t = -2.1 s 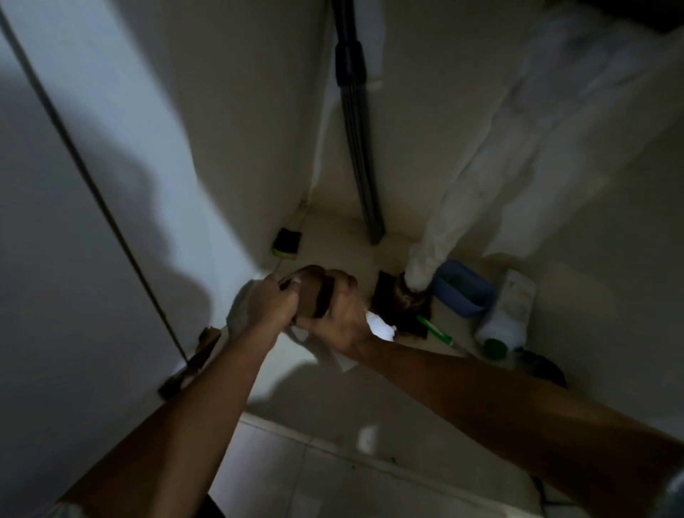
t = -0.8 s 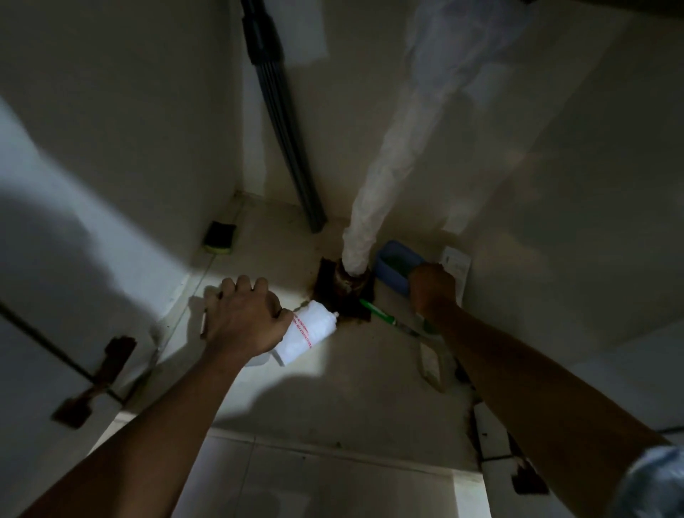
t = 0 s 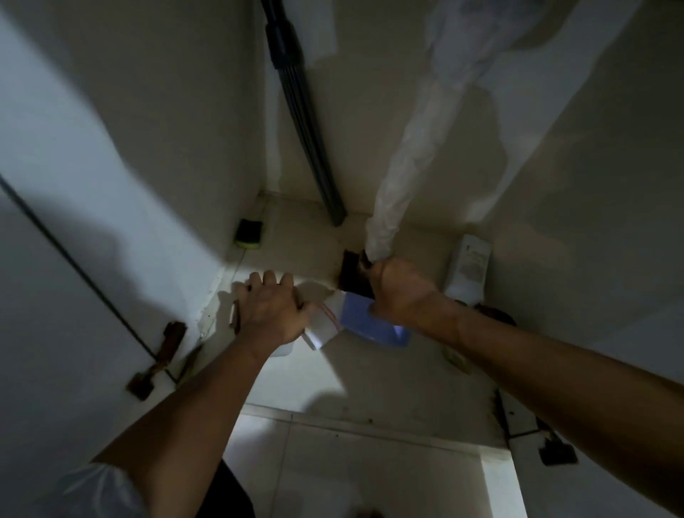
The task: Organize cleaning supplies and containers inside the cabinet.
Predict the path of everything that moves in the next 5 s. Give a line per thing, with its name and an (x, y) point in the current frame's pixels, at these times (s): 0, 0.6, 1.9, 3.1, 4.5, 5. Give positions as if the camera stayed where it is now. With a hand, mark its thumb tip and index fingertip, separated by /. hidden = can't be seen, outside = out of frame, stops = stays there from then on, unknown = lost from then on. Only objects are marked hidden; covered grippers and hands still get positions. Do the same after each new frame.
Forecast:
blue plastic tub: (374, 320) (282, 263) (287, 262) (273, 248) (300, 300) (300, 341)
green and yellow sponge: (248, 232) (248, 232) (289, 243) (277, 248) (310, 301) (309, 320)
left hand: (308, 302)/(285, 291) (291, 295)/(249, 260) (290, 282)/(251, 262) (292, 283)/(260, 277) (290, 290)/(262, 289) (292, 290)/(260, 287)
right hand: (372, 296)/(378, 281) (296, 269)/(304, 266) (261, 235)/(290, 213) (300, 265)/(302, 236) (321, 327)/(324, 277) (370, 309)/(383, 329)

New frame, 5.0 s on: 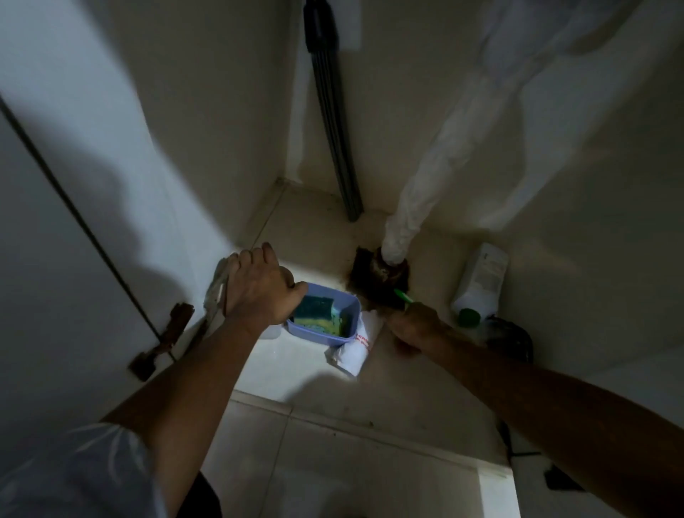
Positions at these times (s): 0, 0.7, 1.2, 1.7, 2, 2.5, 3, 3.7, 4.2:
white roll of plastic bags: (352, 350) (394, 300) (343, 284) (342, 292) (343, 292) (347, 303) (352, 306) (334, 288) (335, 240)
left hand: (303, 282)/(271, 275) (319, 271)/(313, 259) (349, 295)/(341, 278) (328, 298)/(326, 273) (329, 300)/(325, 264) (344, 302)/(333, 283) (365, 298)/(356, 289) (349, 300)/(326, 269) (304, 239)/(294, 225)
right hand: (380, 310)/(392, 331) (391, 284)/(393, 290) (366, 269)/(347, 268) (384, 232)/(344, 265) (350, 295)/(347, 288) (361, 278)/(355, 275) (344, 291)/(341, 288) (335, 287)/(334, 284) (327, 239)/(337, 239)

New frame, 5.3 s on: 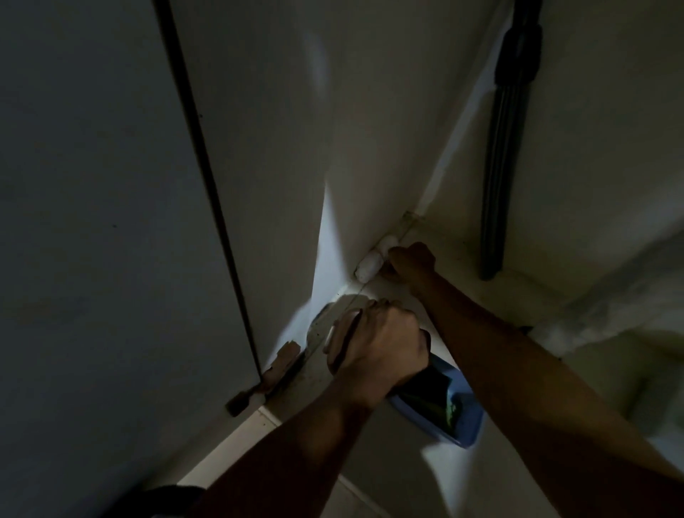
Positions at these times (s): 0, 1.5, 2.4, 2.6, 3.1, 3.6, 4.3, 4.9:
blue plastic tub: (438, 399) (438, 399) (438, 399) (438, 399) (438, 399) (438, 399) (485, 453) (525, 511)
green and yellow sponge: (430, 391) (430, 391) (430, 391) (430, 391) (430, 391) (430, 391) (473, 442) (499, 473)
white cleaner bottle with green cap: (657, 411) (678, 402) (514, 316) (501, 272) (457, 248) (458, 241) (463, 248) (463, 248)
left hand: (420, 329)/(401, 345) (404, 360)/(404, 343) (506, 366)/(490, 312) (485, 317)/(467, 280) (425, 348)/(408, 324) (430, 351)/(408, 323) (452, 377)/(435, 356) (441, 466)/(461, 365)
right hand: (389, 252)/(395, 261) (683, 370)/outside (636, 253)/(543, 262) (493, 297)/(505, 247) (445, 264)/(464, 228) (449, 270)/(464, 241) (488, 493)/(507, 422) outside

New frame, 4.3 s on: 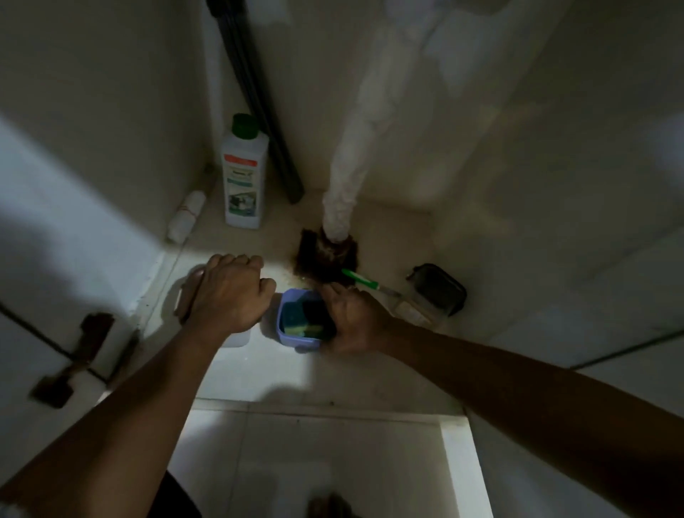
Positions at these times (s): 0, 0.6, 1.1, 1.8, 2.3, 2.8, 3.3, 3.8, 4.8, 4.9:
blue plastic tub: (305, 318) (324, 332) stops
green and yellow sponge: (301, 318) (316, 325) stops
clear container with black lid: (430, 296) (416, 305) (333, 278) (272, 281) (274, 282) (273, 278) (265, 221) (208, 260) stops
container with brown lid: (217, 308) (217, 308) (217, 308) (217, 308) (217, 308) (214, 299) (209, 295) (217, 310) (225, 307) (228, 304)
left hand: (265, 279)/(256, 273) (279, 345)/(276, 270) (246, 283)/(251, 251) (224, 284)/(224, 252) (218, 260)/(180, 258) (221, 330)/(231, 251) (217, 331)/(184, 241) (198, 336)/(187, 292) (229, 314)/(200, 253) (234, 311)/(203, 254)
right hand: (322, 345)/(323, 295) (414, 328)/(424, 259) (318, 290)/(348, 244) (256, 292)/(255, 239) (285, 250)/(276, 232) (261, 300)/(280, 248) (245, 233)/(296, 180) (167, 264)/(232, 211) (358, 236)/(369, 251) (386, 248)/(392, 256)

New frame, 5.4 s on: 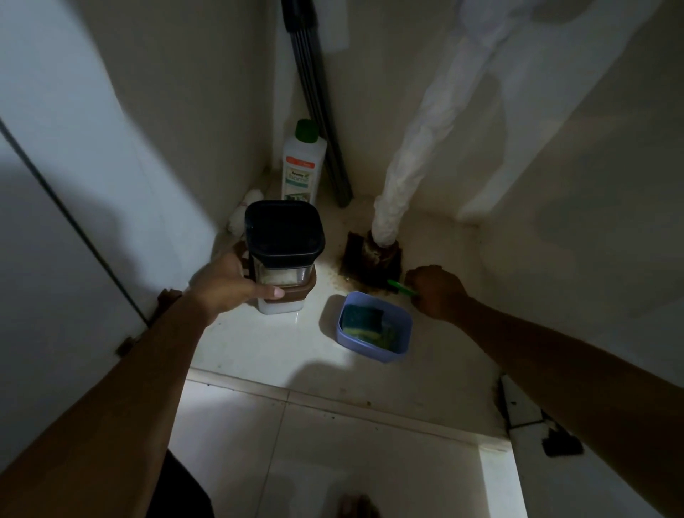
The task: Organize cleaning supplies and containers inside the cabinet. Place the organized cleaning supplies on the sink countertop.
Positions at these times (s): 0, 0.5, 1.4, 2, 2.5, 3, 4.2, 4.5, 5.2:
blue plastic tub: (374, 327) (374, 327) (374, 327) (356, 325) (303, 193) (266, 202) (302, 186) (302, 174) hidden
green and yellow sponge: (362, 323) (362, 323) (362, 323) (358, 317) (308, 186) (265, 200) (290, 185) (285, 186) hidden
clear container with black lid: (284, 242) (284, 242) (284, 242) (284, 242) (284, 242) (284, 242) (297, 240) (300, 236) hidden
container with brown lid: (284, 292) (282, 290) (282, 290) (282, 290) (282, 290) (282, 290) (294, 274) (303, 273) hidden
green-handled knife: (409, 292) (418, 273) (252, 197) (222, 208) (205, 221) (206, 228) (245, 248) (223, 239) hidden
left hand: (288, 295)/(272, 252) (266, 296)/(257, 256) (259, 178)/(276, 198) (232, 224)/(231, 241) (218, 241)/(231, 246) (219, 251)/(225, 254) (259, 235)/(276, 237) (245, 246)/(256, 242) unknown
right hand: (418, 299)/(413, 283) (405, 272)/(421, 262) (268, 219)/(255, 200) (360, 348)/(371, 294) (323, 214)/(319, 153) (284, 230)/(272, 149) (311, 222)/(291, 228) (322, 212)/(303, 224) unknown

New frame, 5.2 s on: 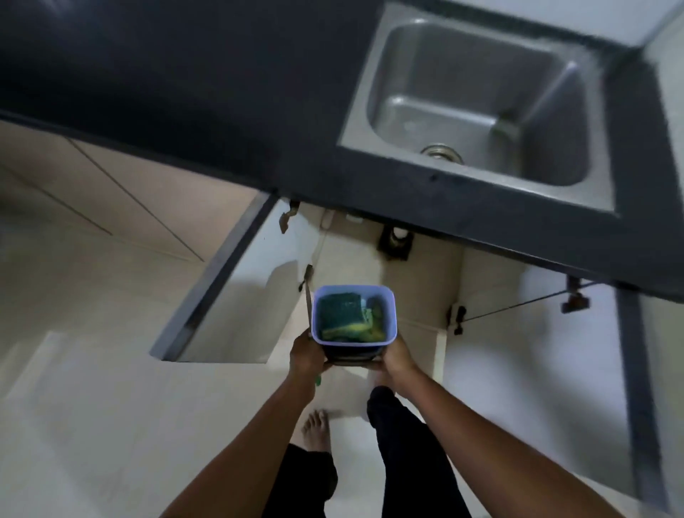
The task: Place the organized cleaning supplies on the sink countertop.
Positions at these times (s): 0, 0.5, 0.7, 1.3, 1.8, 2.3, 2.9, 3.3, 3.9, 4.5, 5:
blue plastic tub: (353, 316) (409, 271) (444, 193) outside outside outside outside outside outside (563, 23) (663, 59)
green and yellow sponge: (343, 315) (389, 266) (419, 187) outside outside outside outside outside outside (545, 30) (644, 61)
clear container with black lid: (353, 352) (407, 353) (448, 283) outside outside outside outside outside stops
container with brown lid: (353, 363) (387, 363) (409, 313) (421, 82) (358, 13) outside outside stops
green-handled knife: (311, 329) (311, 314) (335, 261) (350, 66) outside outside outside outside outside outside (625, 30)
left hand: (324, 335)/(332, 329) (339, 311)/(364, 296) (353, 253)/(384, 241) (365, 28)/(388, 45) outside outside outside outside outside (516, 26)/(536, 19) (628, 56)/(655, 48)
right hand: (373, 322)/(361, 325) (454, 307)/(415, 314) (503, 234)/(461, 239) outside/(452, 9) outside outside outside outside outside (614, 34)/(593, 40) outside

